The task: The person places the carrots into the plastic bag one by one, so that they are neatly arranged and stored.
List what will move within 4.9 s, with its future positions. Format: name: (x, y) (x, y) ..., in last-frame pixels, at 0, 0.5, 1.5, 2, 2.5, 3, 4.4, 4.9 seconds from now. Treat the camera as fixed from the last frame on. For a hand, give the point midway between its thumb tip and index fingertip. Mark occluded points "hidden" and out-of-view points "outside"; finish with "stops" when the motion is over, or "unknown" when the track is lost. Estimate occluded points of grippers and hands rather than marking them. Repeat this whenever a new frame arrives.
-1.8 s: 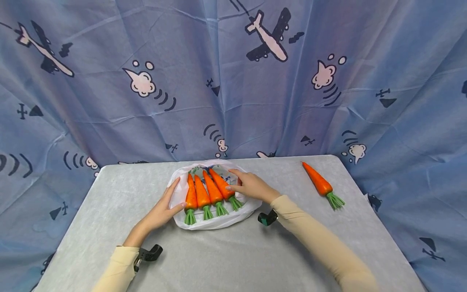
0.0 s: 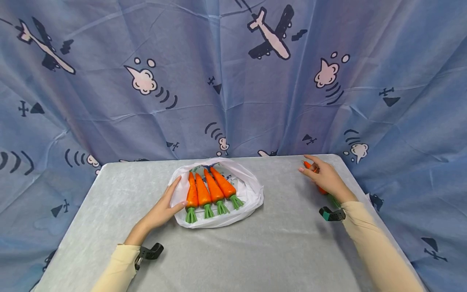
orange carrot with green top: (321, 183) (321, 183) (322, 182) (322, 183) (319, 182) (315, 180) (289, 181) (281, 183)
right hand: (308, 162) (323, 165) (327, 178) (326, 180) (326, 180) (321, 179) (295, 179) (287, 181)

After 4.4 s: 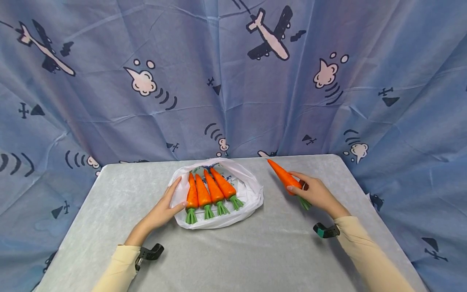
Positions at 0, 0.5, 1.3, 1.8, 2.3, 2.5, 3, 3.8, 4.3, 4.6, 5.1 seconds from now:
orange carrot with green top: (288, 181) (281, 183) (270, 187) (261, 187) (254, 186) (250, 184) (244, 183) (235, 179) (232, 178) stops
right hand: (295, 180) (287, 182) (276, 187) (268, 188) (261, 186) (258, 186) (252, 184) (242, 180) (239, 178) stops

